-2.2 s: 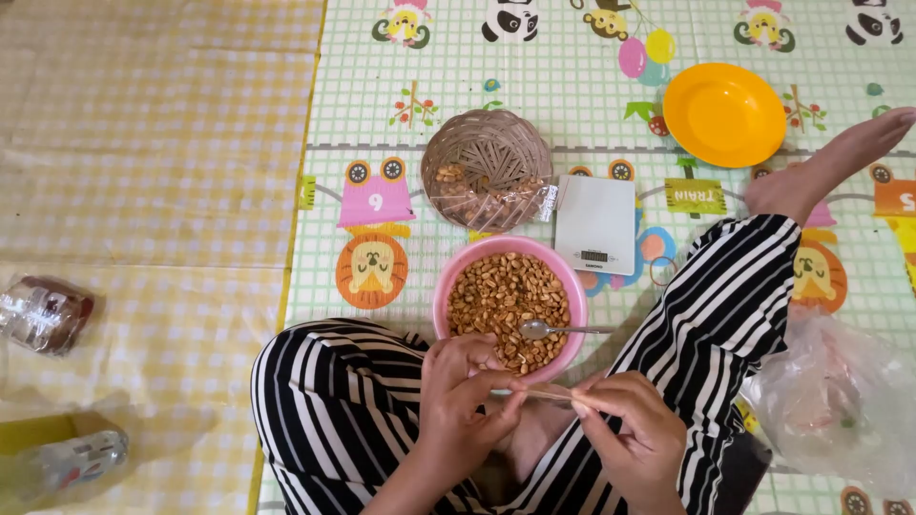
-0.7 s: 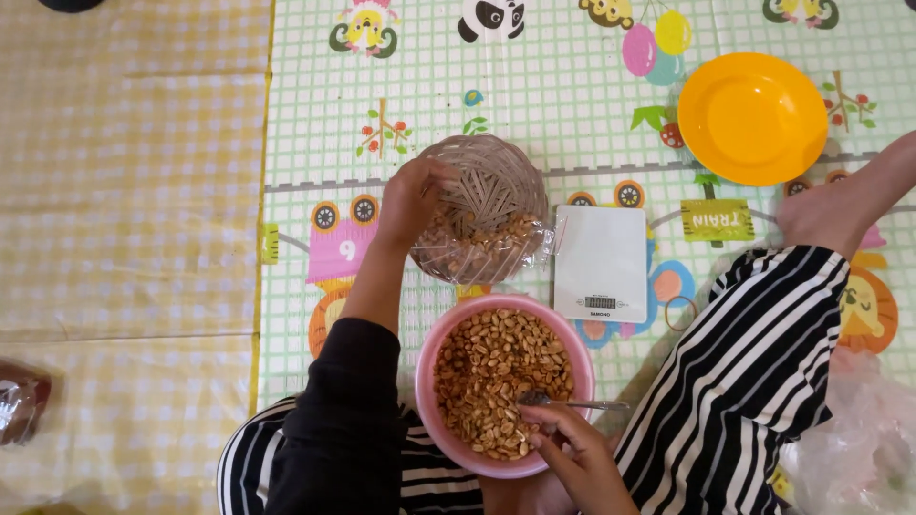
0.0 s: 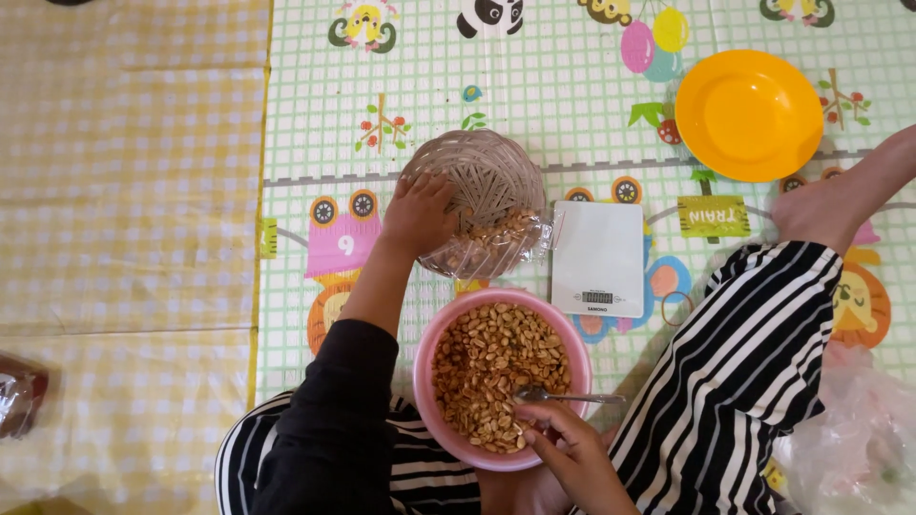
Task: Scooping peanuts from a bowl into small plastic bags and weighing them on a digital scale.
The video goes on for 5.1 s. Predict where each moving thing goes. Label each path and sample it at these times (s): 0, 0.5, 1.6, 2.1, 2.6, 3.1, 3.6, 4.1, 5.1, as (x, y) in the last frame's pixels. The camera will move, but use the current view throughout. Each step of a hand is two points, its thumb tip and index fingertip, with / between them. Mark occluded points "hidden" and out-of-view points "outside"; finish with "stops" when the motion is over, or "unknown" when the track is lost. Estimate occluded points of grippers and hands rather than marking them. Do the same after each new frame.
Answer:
small clear bag filled with peanuts: (441, 212) (434, 204) (413, 225) stops
small clear plastic bag: hidden hidden hidden hidden (838, 409) (821, 399) (517, 431) (510, 442) (514, 470)
left hand: (451, 214)/(450, 183) (455, 237)/(440, 189) outside/(503, 505) outside/(448, 502) (440, 507)/(451, 478) (519, 506)/(514, 490) (492, 407)/(503, 395) (502, 456)/(494, 411) (527, 485)/(515, 447)
right hand: (527, 435)/(516, 411) (532, 435)/(519, 410) (845, 421)/(826, 403) (797, 434)/(810, 420) (822, 435)/(821, 424) (820, 440)/(851, 438) (541, 459)/(552, 438) (517, 439)/(511, 427) (519, 459)/(521, 443)

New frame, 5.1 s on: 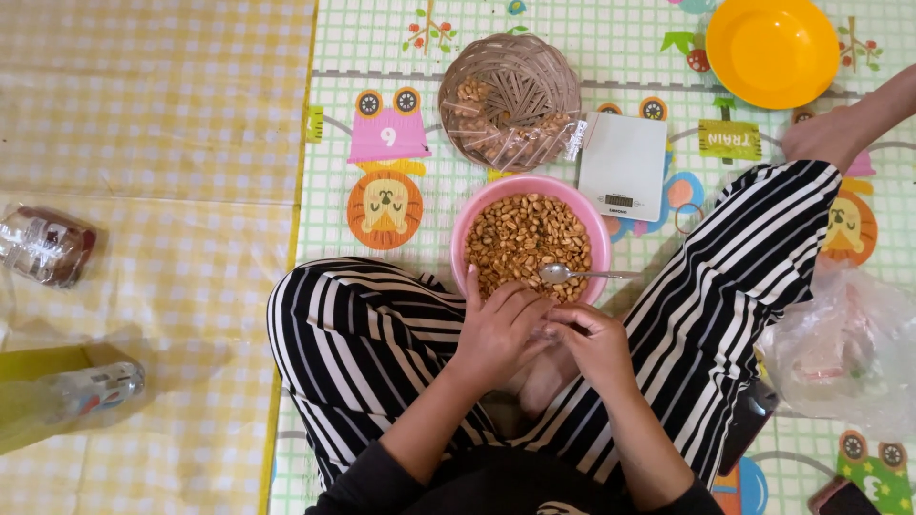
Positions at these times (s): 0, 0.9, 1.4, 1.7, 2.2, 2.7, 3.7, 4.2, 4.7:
small clear plastic bag: (541, 329) (540, 305) (542, 318) (541, 322) (539, 320) (448, 262) stops
metal spoon: (578, 273) (578, 273) (578, 273) (578, 273) (578, 273) (579, 271) (582, 262) (584, 260) (551, 270)
left hand: (556, 332)/(548, 299) (520, 304)/(512, 287) (561, 341)/(552, 299) (554, 330)/(548, 303) (552, 325)/(550, 309) (444, 252)/(437, 230) (454, 257)/(446, 238) stops
right hand: (543, 327)/(545, 316) (568, 312)/(574, 297) (546, 327)/(548, 314) (542, 328)/(542, 313) (545, 326)/(547, 311) (618, 258)/(637, 249) (639, 248)/(621, 257) (636, 244)/(616, 254) (568, 271)/(559, 282)

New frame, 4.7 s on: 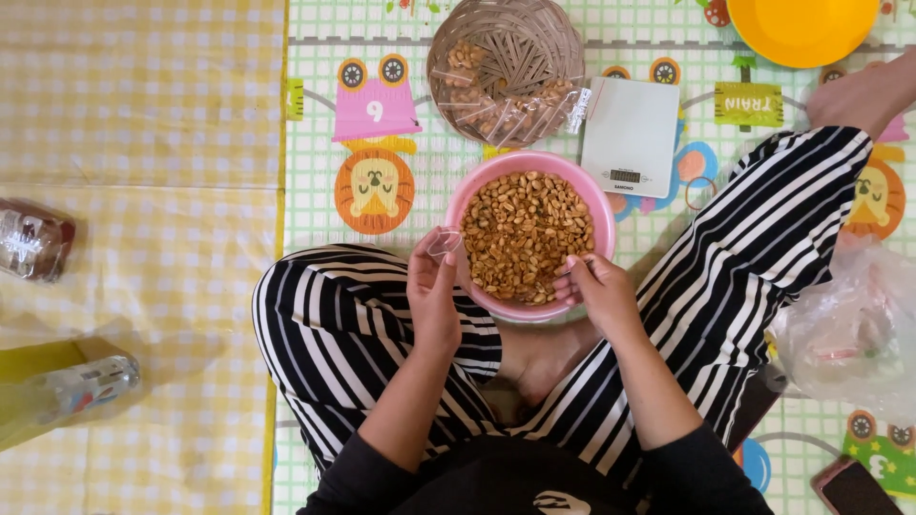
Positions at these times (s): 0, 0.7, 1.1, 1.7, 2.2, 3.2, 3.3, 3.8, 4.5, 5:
metal spoon: (555, 263) (575, 261) (569, 240) (563, 265) (561, 238) (557, 234) (573, 231) (556, 227) (557, 201) (562, 263)
left hand: (457, 252)/(440, 228) (457, 254)/(441, 229) (456, 256)/(440, 231) (457, 256)/(440, 234) (459, 259)/(441, 235) (462, 261)/(444, 236) (467, 261)/(447, 236) (468, 264)/(449, 237) stops
right hand: (575, 259)/(565, 271) (595, 253)/(589, 266) (602, 222)/(592, 235) (577, 257)/(574, 272) (604, 224)/(590, 232) (608, 217)/(588, 228) (635, 215)/(614, 226) (597, 223)/(581, 229) (604, 203)/(589, 203) (605, 251)/(590, 256)

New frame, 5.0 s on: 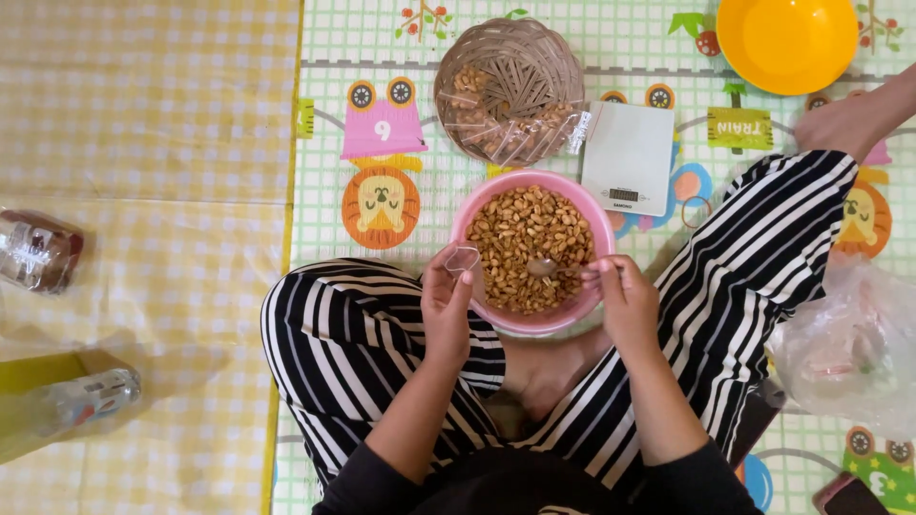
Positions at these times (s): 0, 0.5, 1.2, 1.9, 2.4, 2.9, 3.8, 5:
metal spoon: (564, 269) (553, 280) (539, 228) (552, 308) (557, 235) (582, 258) (561, 257) (583, 290)
right hand: (603, 259)/(589, 263) (575, 296)/(565, 284) (555, 239)/(542, 227) (582, 309)/(568, 304) (588, 242)/(575, 237) (610, 262)/(602, 257) (599, 265)/(585, 262) (621, 267)/(607, 281)

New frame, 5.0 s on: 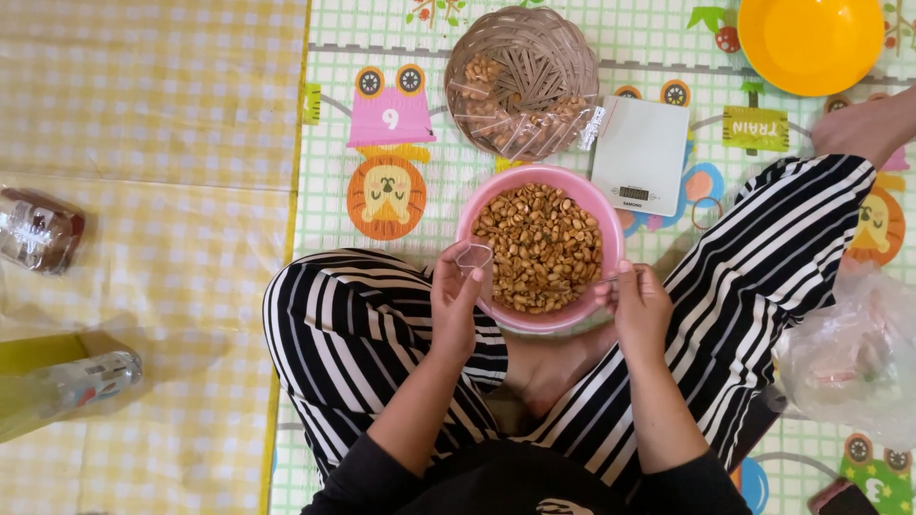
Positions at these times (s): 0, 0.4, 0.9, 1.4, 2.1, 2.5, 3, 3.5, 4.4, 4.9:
metal spoon: (587, 285) (572, 280) (599, 240) (591, 274) (597, 242) (595, 233) (592, 242) (584, 253) (564, 234) (574, 237)
right hand: (627, 262)/(611, 276) (616, 253)/(602, 269) (656, 238)/(635, 245) (633, 249)/(617, 263) (652, 244)/(634, 244) (648, 240)/(632, 240) (634, 241)/(620, 238) (627, 245)/(611, 253) (591, 244)/(576, 236) (627, 241)/(607, 238)

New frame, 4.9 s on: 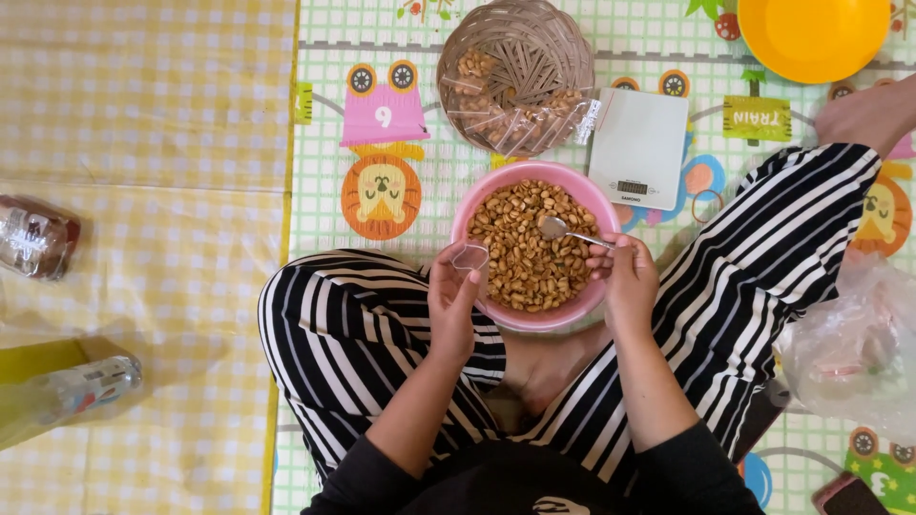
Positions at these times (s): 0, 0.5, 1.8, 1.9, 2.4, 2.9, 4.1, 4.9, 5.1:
small clear plastic bag: (471, 263) (472, 266) (502, 270) (507, 272) (505, 270) (476, 258) stops
metal spoon: (574, 235) (560, 233) (571, 243) (583, 244) (561, 269) (602, 244) (573, 249) (595, 230) (588, 228)
left hand: (478, 272)/(466, 246) (483, 274)/(468, 246) (519, 287)/(496, 244) (525, 291)/(502, 247) (525, 283)/(503, 241) (494, 269)/(471, 235) stops
right hand: (627, 238)/(606, 235) (610, 234)/(591, 232) (630, 243)/(609, 237) (651, 247)/(627, 241) (608, 291)/(589, 285) (658, 252)/(635, 249) (617, 247)/(598, 249) (643, 236)/(624, 235) (628, 231)/(614, 235)

